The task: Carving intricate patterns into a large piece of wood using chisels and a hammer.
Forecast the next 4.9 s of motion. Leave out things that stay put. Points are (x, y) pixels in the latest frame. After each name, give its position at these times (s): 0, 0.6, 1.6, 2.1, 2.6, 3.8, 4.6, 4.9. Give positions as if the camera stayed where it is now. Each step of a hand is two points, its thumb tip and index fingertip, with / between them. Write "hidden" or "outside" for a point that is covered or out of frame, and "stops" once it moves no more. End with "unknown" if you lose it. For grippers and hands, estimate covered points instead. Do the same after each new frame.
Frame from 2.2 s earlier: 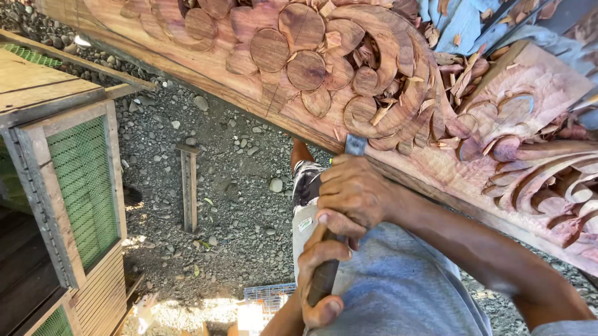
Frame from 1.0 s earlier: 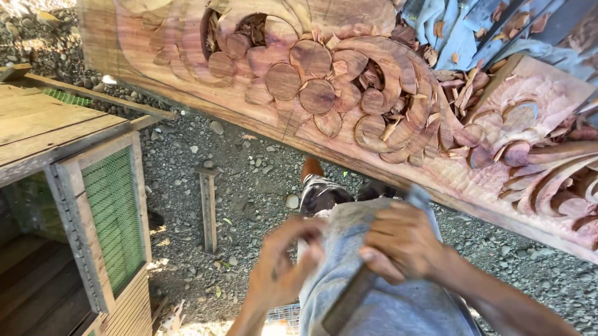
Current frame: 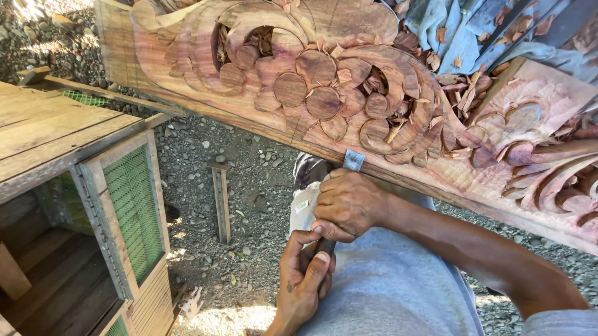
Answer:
wide flat chisel with dark wooden handle: (334, 224) (325, 213) (340, 245) (348, 231) (348, 229) (352, 268) (355, 229) (351, 226)
left hand: (324, 253)/(322, 238) (309, 240)/(314, 221) (334, 286)/(338, 253) (343, 258)/(340, 235) (343, 258)/(338, 237) (331, 310)/(341, 272) (345, 259)/(344, 235) (341, 254)/(341, 231)
right hand: (315, 230)/(337, 217) (309, 224)/(331, 204) (325, 251)/(345, 238) (334, 224)/(352, 220) (333, 226)/(353, 217) (339, 275)/(354, 254) (342, 229)/(358, 218) (337, 226)/(355, 216)

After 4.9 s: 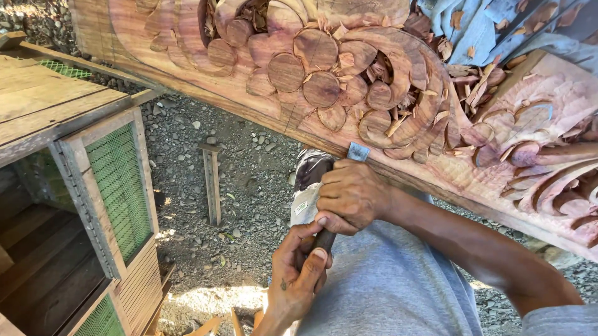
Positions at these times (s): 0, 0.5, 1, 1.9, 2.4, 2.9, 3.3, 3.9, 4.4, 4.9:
wide flat chisel with dark wooden handle: (334, 219) (349, 242) (349, 230) (408, 293) (416, 271) (370, 268) (319, 228) (321, 211) (319, 204) (310, 211)
left hand: (321, 249)/(323, 224) (332, 288)/(344, 255) (339, 262)/(338, 234) (352, 275)/(372, 252) (390, 190)/(394, 157) (300, 210)/(295, 186) (305, 265)/(304, 224) (308, 244)/(314, 228) (302, 234)/(310, 219) (287, 243)/(298, 221)
right hand: (318, 220)/(338, 210) (341, 239)/(352, 234) (335, 223)/(350, 217) (406, 282)/(411, 274) (418, 251)/(424, 258) (362, 254)/(383, 253) (304, 219)/(329, 213) (306, 232)/(328, 210) (301, 226)/(324, 202) (292, 230)/(319, 206)

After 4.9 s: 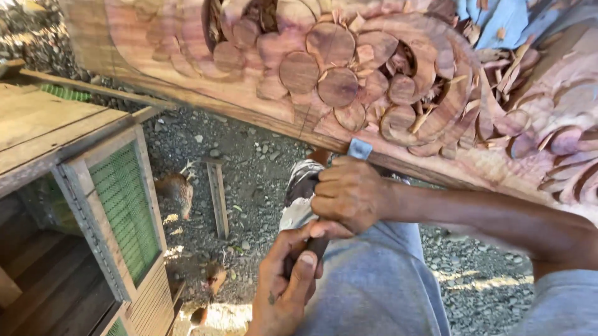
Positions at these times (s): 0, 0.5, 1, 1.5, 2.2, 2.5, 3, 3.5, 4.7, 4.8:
wide flat chisel with dark wooden handle: (329, 219) (334, 215) (328, 211) (329, 206) (328, 211) (334, 202) (318, 187) (350, 239) (340, 198) (344, 206)
left hand: (308, 255)/(316, 231) (314, 260)/(317, 236) (314, 247)/(318, 229) (311, 240)/(318, 221) (309, 247)/(316, 225) (316, 238)/(322, 217) (292, 222)/(302, 204) (339, 289)/(345, 249) (325, 236)/(325, 210) (331, 248)/(331, 219)
right hand: (312, 241)/(338, 214) (318, 228)/(339, 206) (314, 231)/(337, 205) (310, 218)/(334, 200) (312, 224)/(335, 202) (315, 215)/(341, 195) (301, 196)/(326, 189) (335, 257)/(363, 238) (318, 202)/(338, 198) (324, 207)/(351, 204)

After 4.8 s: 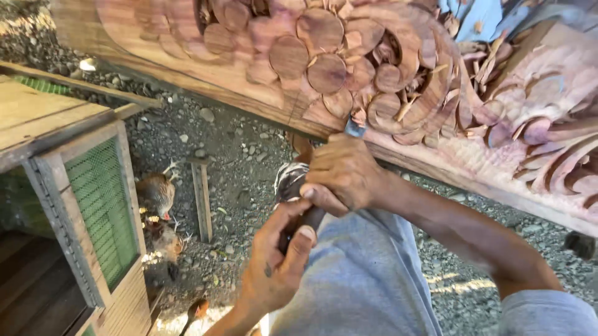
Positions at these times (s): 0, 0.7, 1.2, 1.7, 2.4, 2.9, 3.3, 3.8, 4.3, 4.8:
wide flat chisel with dark wooden handle: (322, 191) (332, 197) (312, 183) (314, 220) (354, 223) (341, 212) (322, 183) (341, 238) (342, 235) outside
left hand: (309, 230)/(311, 206) (321, 240)/(320, 219) (293, 218)/(297, 195) (293, 232)/(294, 236) (348, 317)/(366, 248) (335, 296)/(350, 248) (294, 265)/(325, 223) outside/(370, 274) outside/(347, 270) (322, 240)/(316, 187)
right hand: (303, 190)/(329, 189) (312, 209)/(337, 198) (299, 172)/(313, 170) (331, 210)/(336, 188) (337, 213)/(359, 211) (328, 215)/(350, 206) (320, 173)/(337, 175) (342, 222)/(359, 217) (324, 230)/(353, 218) outside

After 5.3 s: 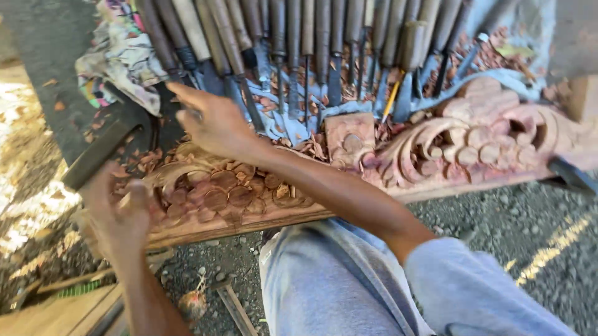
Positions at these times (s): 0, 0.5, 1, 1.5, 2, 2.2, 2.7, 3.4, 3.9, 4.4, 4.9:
claw hammer with dark handle: (107, 145) (83, 165) (119, 199) (78, 228) (60, 224) (58, 226) (74, 214) outside outside (52, 314) (103, 335)
gouge with olive-brown wooden handle: (377, 45) (377, 45) (377, 45) (377, 45) (377, 45) (377, 45) (377, 45) (346, 66) (308, 186) (246, 229) (202, 281)
left hand: (137, 184)/(119, 164) (97, 172)/(95, 184) (123, 197)/(139, 203) (107, 229)/(121, 234) (109, 223)/(123, 227) (108, 225)/(124, 228) (110, 223)/(119, 226) (23, 213)/(25, 207) (51, 206)/(40, 203) (136, 277)/(127, 262) (152, 308)/(134, 293)
right hand: (186, 109)/(181, 68) (460, 104)/(464, 93) (458, 84)/(463, 74) (454, 64)/(455, 50) (222, 119)/(235, 90) (215, 128)/(222, 105) (218, 138)/(220, 111) (348, 70)/(359, 56) (306, 179)/(313, 172) (257, 212)/(264, 208) (235, 233)/(234, 211)

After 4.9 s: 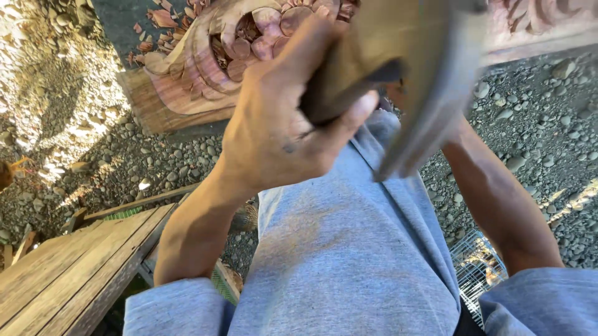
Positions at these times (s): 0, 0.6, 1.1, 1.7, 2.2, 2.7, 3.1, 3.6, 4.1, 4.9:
claw hammer with dark handle: (369, 70) (435, 114) (432, 120) (399, 88) (386, 67) (381, 60) (159, 46) (165, 2) (108, 2) (108, 2)
gouge with olive-brown wooden handle: (397, 93) (412, 85) (429, 75) hidden hidden (444, 64) (488, 40) (371, 13) outside outside
left hand: (370, 95)/(349, 60) (400, 126)/(425, 74) (393, 125)/(418, 59) (356, 99)/(372, 44) (347, 78)/(366, 45) (342, 91)/(355, 51) (176, 72)/(157, 51) (182, 41)/(153, 1) (250, 84)/(231, 74) (257, 77)/(240, 62)
right hand: (378, 77)/(381, 41) (441, 89)/(411, 74) (397, 97)/(389, 77) (399, 79)/(398, 74) (384, 80)/(391, 60) (383, 87)/(385, 92) (439, 84)/(439, 77) (380, 60)/(397, 16) outside outside

